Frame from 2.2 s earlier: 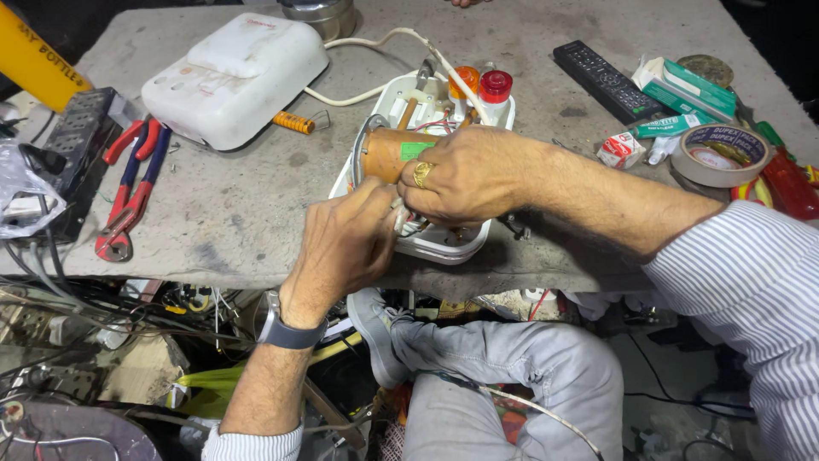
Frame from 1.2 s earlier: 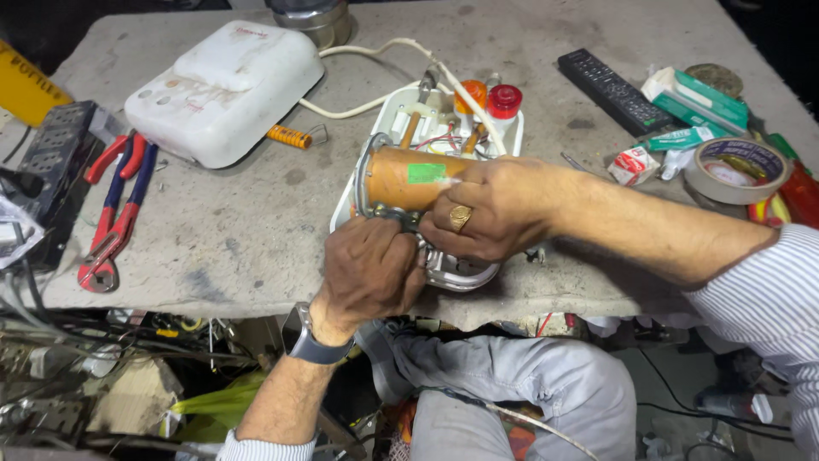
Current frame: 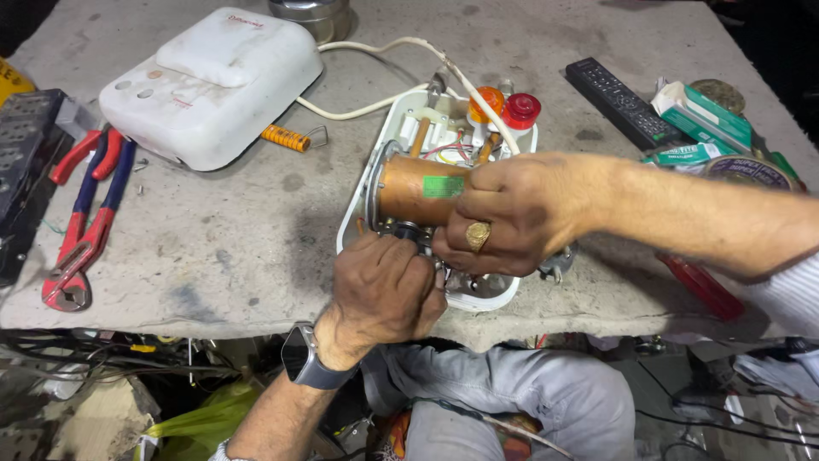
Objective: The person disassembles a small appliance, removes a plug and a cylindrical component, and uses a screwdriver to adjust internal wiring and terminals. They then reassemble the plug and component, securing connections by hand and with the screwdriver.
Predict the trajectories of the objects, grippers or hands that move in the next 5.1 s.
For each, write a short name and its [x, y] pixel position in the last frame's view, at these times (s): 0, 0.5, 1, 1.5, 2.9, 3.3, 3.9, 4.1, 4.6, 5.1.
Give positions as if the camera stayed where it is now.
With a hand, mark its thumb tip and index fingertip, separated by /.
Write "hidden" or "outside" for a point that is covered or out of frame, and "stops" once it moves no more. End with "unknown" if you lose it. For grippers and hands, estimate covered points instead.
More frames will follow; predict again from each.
black round thermostat with metal cap: hidden hidden [641, 171] [635, 266] [565, 287] stops
white test cable with two bare leads: [522, 432] [522, 432] [522, 432] [522, 432] [522, 432] [522, 432] outside [490, 430] [517, 457] [540, 431]
open white water heater body with copper cylinder: [444, 196] [442, 202] [471, 212] [473, 212] [485, 158] stops
left hand: [436, 279]/[418, 282] [431, 299]/[411, 293] [435, 280]/[428, 260] [425, 316]/[413, 276] outside outside outside/[553, 456] [501, 440]/[497, 435] [523, 442]/[515, 423] [536, 370]/[526, 350]
right hand: [464, 237]/[443, 237] [492, 171]/[469, 157] [598, 192]/[626, 140] [600, 285]/[620, 231] [595, 307]/[618, 252] [634, 458]/[631, 445] outside outside [528, 430]/[514, 423] [582, 407]/[563, 396]

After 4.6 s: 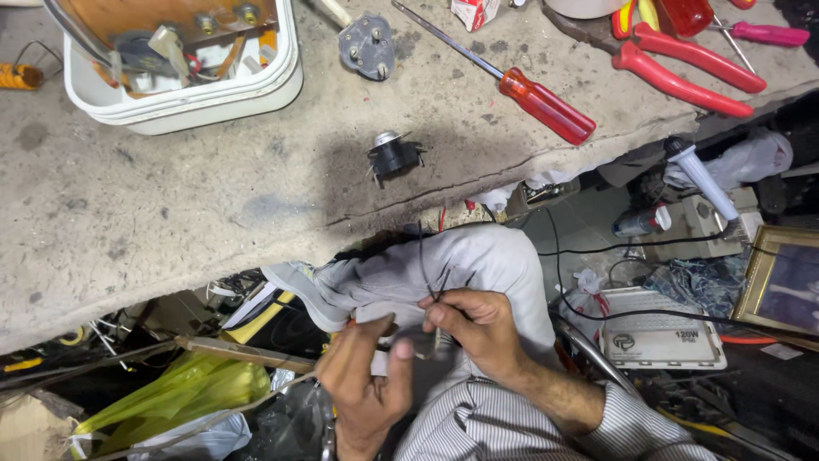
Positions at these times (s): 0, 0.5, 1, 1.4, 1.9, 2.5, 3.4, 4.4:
white test cable with two bare leads: [438, 336] [448, 309] [404, 246] [420, 246] [451, 248] [448, 270] [452, 270] [448, 259]
left hand: [406, 331]/[394, 316] [393, 259]/[384, 241] [340, 231]/[336, 218] [360, 249]/[356, 232] [377, 227]/[375, 217] [374, 216]/[363, 209] [382, 211]/[371, 204] [376, 206]/[361, 198]
right hand: [433, 312]/[422, 309] [466, 276]/[451, 272] [437, 284]/[434, 246] [438, 253]/[439, 234] [461, 176]/[466, 149] [452, 180]/[453, 163] [445, 172]/[445, 154] [445, 170]/[445, 151]

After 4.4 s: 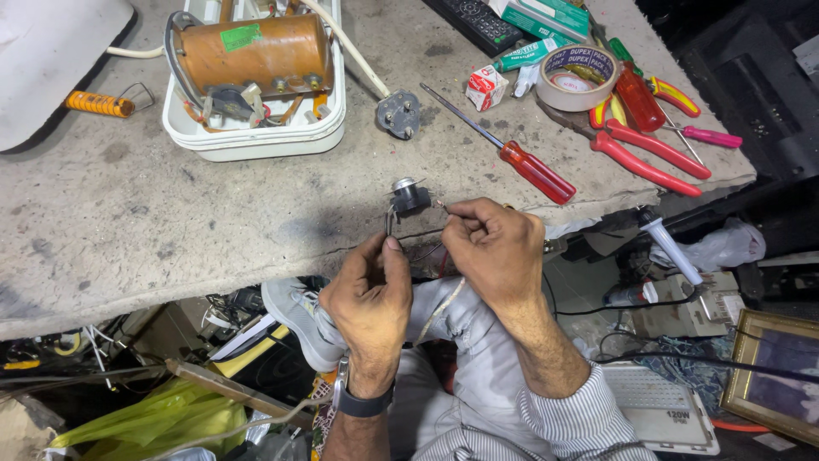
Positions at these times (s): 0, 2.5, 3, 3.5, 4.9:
white test cable with two bare leads: [448, 301] [466, 269] [433, 290] [453, 285] [447, 285]
left hand: [393, 242]/[381, 235] [353, 298]/[338, 292] outside unknown
right hand: [454, 219]/[455, 204] [452, 218]/[454, 210] [408, 226]/[413, 216] [467, 217]/[469, 204] [453, 212]/[455, 200]

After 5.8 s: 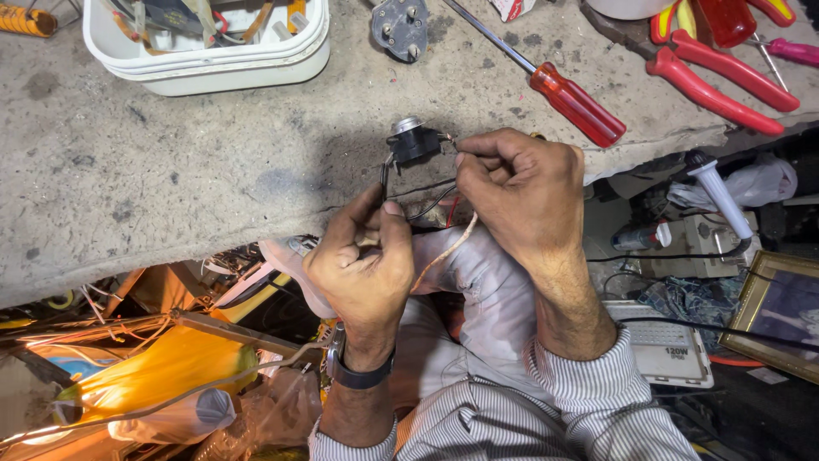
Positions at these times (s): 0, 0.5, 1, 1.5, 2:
white test cable with two bare leads: [458, 243] [459, 249] [459, 251] [461, 247] [555, 318]
left hand: [389, 206]/[374, 188] [393, 211]/[379, 199] [396, 211]/[382, 193] [398, 210]/[383, 192] [504, 277]/[504, 268]
right hand: [464, 159]/[467, 144] [470, 168]/[471, 155] [466, 172]/[465, 158] [466, 168]/[465, 154] [586, 261]/[599, 251]

